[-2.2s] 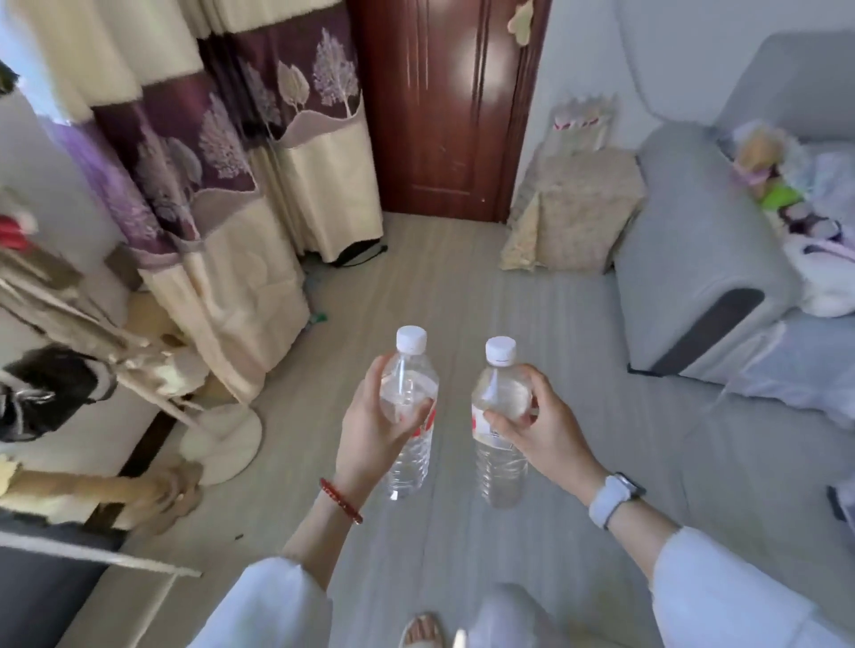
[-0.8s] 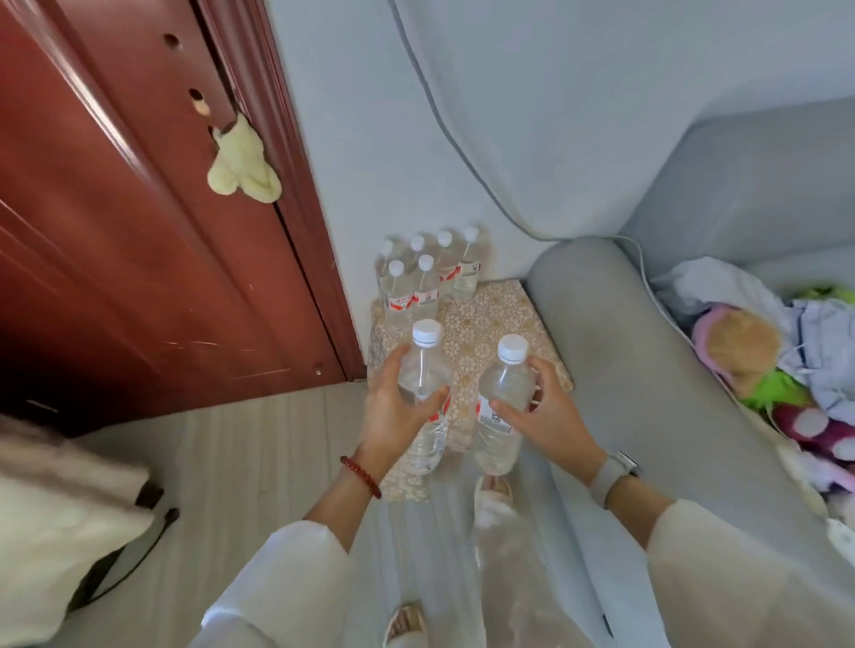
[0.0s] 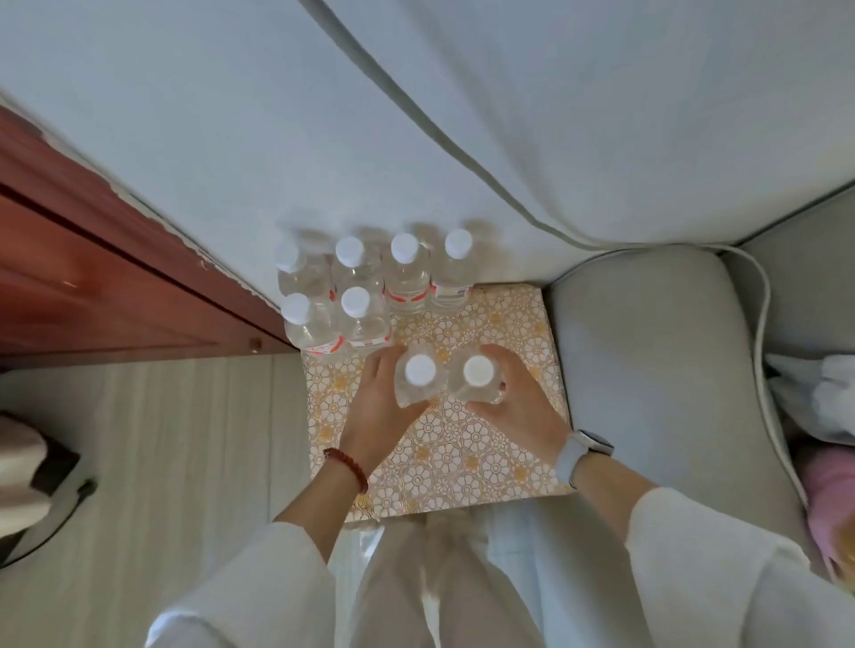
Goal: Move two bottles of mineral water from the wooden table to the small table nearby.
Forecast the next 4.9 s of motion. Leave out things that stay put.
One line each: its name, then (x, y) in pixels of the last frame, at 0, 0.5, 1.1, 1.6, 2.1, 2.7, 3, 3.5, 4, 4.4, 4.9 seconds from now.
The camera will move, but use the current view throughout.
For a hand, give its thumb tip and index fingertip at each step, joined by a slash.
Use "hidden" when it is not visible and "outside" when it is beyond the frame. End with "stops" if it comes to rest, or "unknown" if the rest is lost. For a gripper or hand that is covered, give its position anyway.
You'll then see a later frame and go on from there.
clear white-capped water bottle: (418, 378) (412, 372) (428, 321) (424, 316) stops
clear white-capped water bottle: (474, 377) (484, 373) (469, 322) (460, 314) (462, 312) (472, 304) stops
left hand: (431, 402)/(404, 347) (423, 386)/(407, 348) (419, 340)/(416, 302) (413, 329)/(412, 288) (412, 338)/(403, 279) outside unknown
right hand: (465, 403)/(473, 352) (479, 381)/(487, 346) (472, 322)/(473, 290) (462, 309)/(461, 283) (463, 317)/(465, 269) outside unknown

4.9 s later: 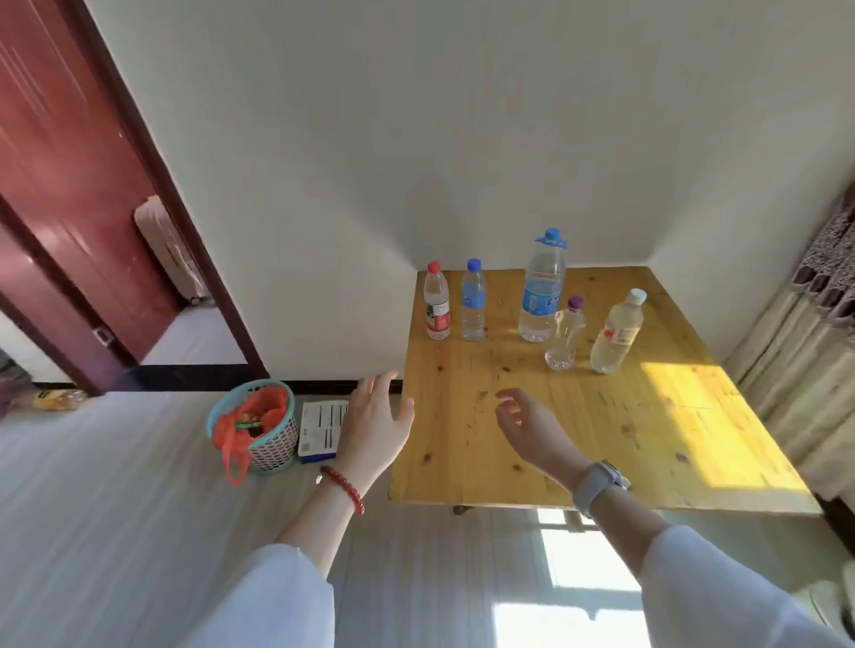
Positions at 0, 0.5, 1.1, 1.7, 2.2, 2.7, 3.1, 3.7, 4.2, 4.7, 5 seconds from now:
red-capped water bottle with red label: (437, 302) (437, 302) (449, 292) (472, 354) outside hidden hidden hidden hidden hidden hidden
small blue-capped water bottle with blue label: (473, 301) (473, 301) (474, 297) (509, 377) outside hidden hidden hidden hidden hidden hidden
left hand: (409, 393)/(393, 368) (426, 310)/(412, 287) (454, 293)/(442, 275) (484, 335)/(488, 325) outside/(814, 647) unknown
right hand: (498, 405)/(495, 392) (470, 306)/(488, 288) (463, 297)/(482, 286) (499, 354)/(532, 361) outside unknown

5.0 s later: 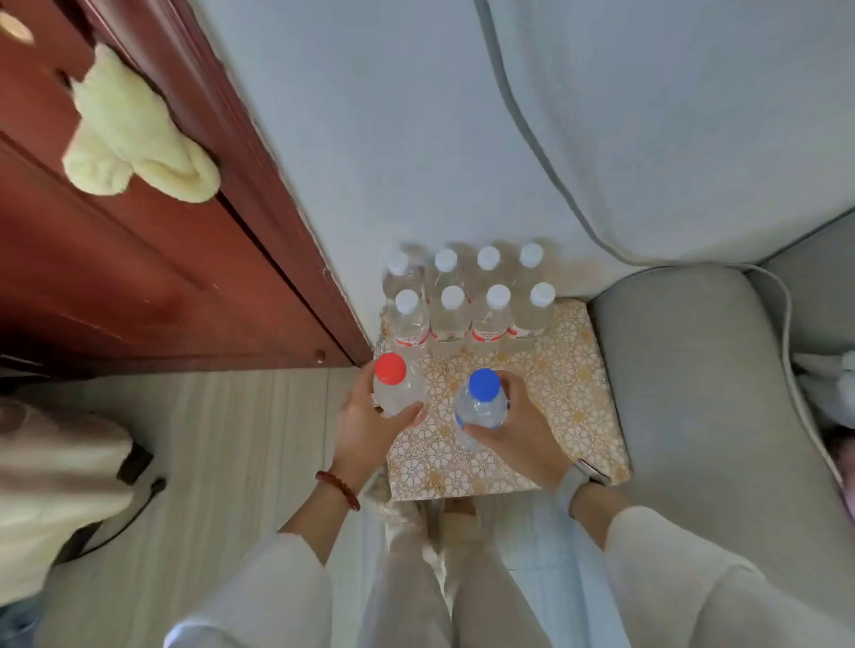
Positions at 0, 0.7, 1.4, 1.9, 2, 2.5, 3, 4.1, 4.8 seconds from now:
red-capped water bottle with red label: (397, 390) (411, 363) stops
small blue-capped water bottle with blue label: (481, 408) (456, 358) (457, 354) (456, 367) stops
left hand: (422, 405)/(388, 360) (430, 377)/(399, 338) (431, 378)/(398, 334) (233, 512)/(205, 488) outside unknown
right hand: (461, 423)/(485, 376) (440, 374)/(462, 339) (441, 372)/(474, 326) (322, 473)/(322, 463) (161, 607)/(166, 591) unknown

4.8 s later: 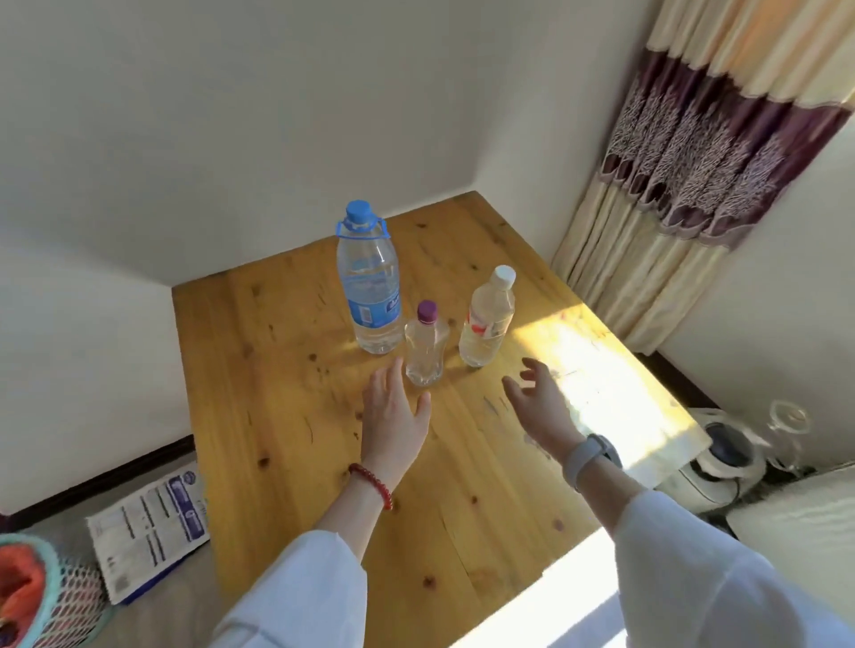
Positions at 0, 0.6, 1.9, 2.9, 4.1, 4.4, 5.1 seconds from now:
left hand: (427, 386)/(398, 348) (438, 347)/(415, 314) unknown
right hand: (502, 371)/(523, 352) (472, 321)/(505, 312) unknown

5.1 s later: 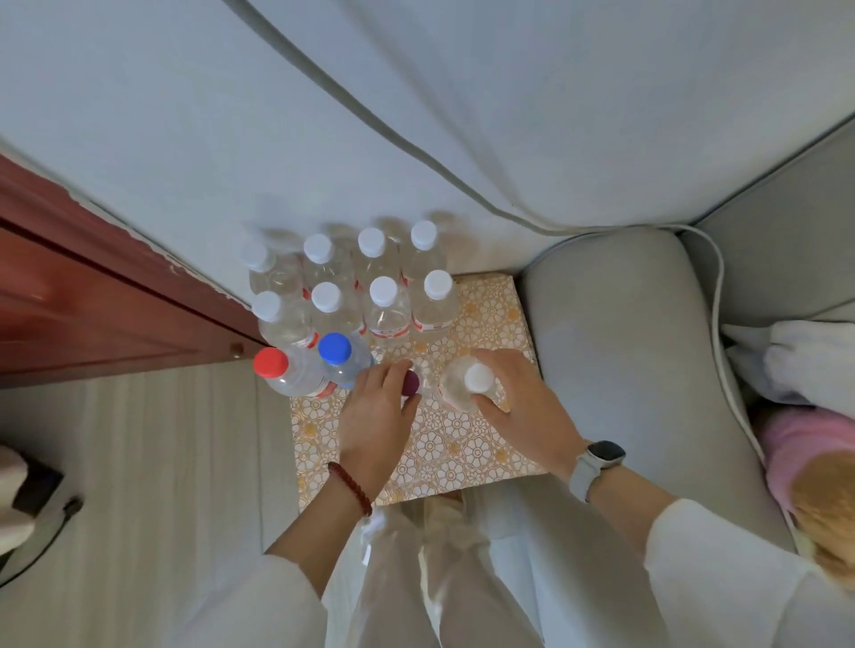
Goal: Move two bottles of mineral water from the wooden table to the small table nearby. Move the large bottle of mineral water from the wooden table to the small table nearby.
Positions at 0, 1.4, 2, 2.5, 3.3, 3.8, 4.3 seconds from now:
small clear purple-capped bottle: (405, 382) (401, 348) (401, 357) stops
white-capped water bottle with red and white label: (468, 381) (447, 346) stops
left hand: (416, 396)/(406, 363) (395, 378)/(388, 340) outside unknown
right hand: (474, 393)/(473, 347) (445, 357)/(454, 308) (75, 585)/(83, 542) unknown

